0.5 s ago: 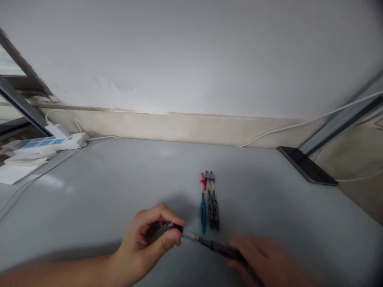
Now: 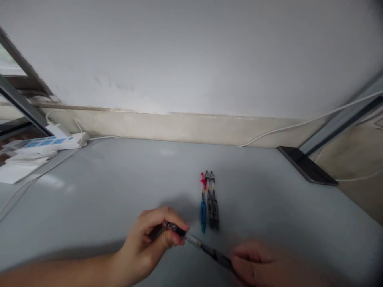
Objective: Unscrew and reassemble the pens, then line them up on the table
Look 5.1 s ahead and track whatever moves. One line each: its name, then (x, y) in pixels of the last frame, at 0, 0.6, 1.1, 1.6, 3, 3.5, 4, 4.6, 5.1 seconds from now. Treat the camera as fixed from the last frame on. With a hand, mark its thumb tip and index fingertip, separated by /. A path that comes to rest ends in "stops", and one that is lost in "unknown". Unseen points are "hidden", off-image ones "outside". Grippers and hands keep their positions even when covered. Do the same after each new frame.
gray-grip click pen: (201, 245) (180, 217) (181, 225) (182, 226) (181, 226) (181, 227) (181, 225) (190, 194) (195, 194)
left hand: (182, 228)/(187, 231) (186, 203)/(187, 188) (188, 200)/(181, 181) (189, 201)/(181, 183) (187, 197)/(181, 182) (188, 196)/(181, 183) (187, 194)/(179, 183) (198, 175)/(189, 161) (196, 181)/(194, 169)

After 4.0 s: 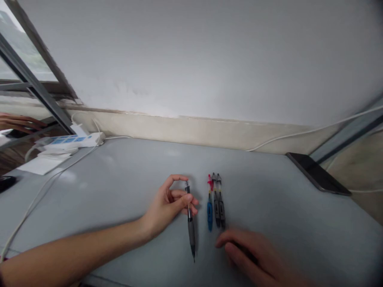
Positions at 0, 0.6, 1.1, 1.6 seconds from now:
gray-grip click pen: (190, 220) (198, 193) (202, 195) (204, 196)
blue pen with red top: (210, 203) (210, 203) (211, 203) (244, 224)
left hand: (196, 192)/(188, 182) (206, 176)/(197, 162) (203, 182)/(202, 171) (193, 220)/(198, 207)
right hand: (227, 241)/(216, 252) (225, 239)/(213, 240) (212, 233)/(213, 239) (268, 234)/(260, 233)

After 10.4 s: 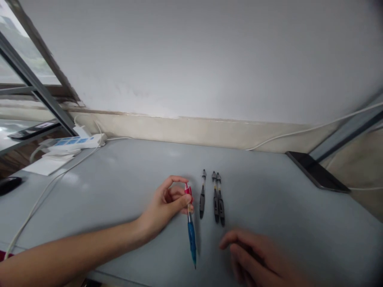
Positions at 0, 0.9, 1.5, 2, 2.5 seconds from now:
blue pen with red top: (191, 225) (198, 194) stops
black click pen: (215, 198) (215, 198) (215, 197) (220, 208) hidden
left hand: (194, 195)/(187, 183) (201, 185)/(200, 173) (190, 247)/(208, 247) (190, 246)/(205, 249) (186, 228)/(196, 223)

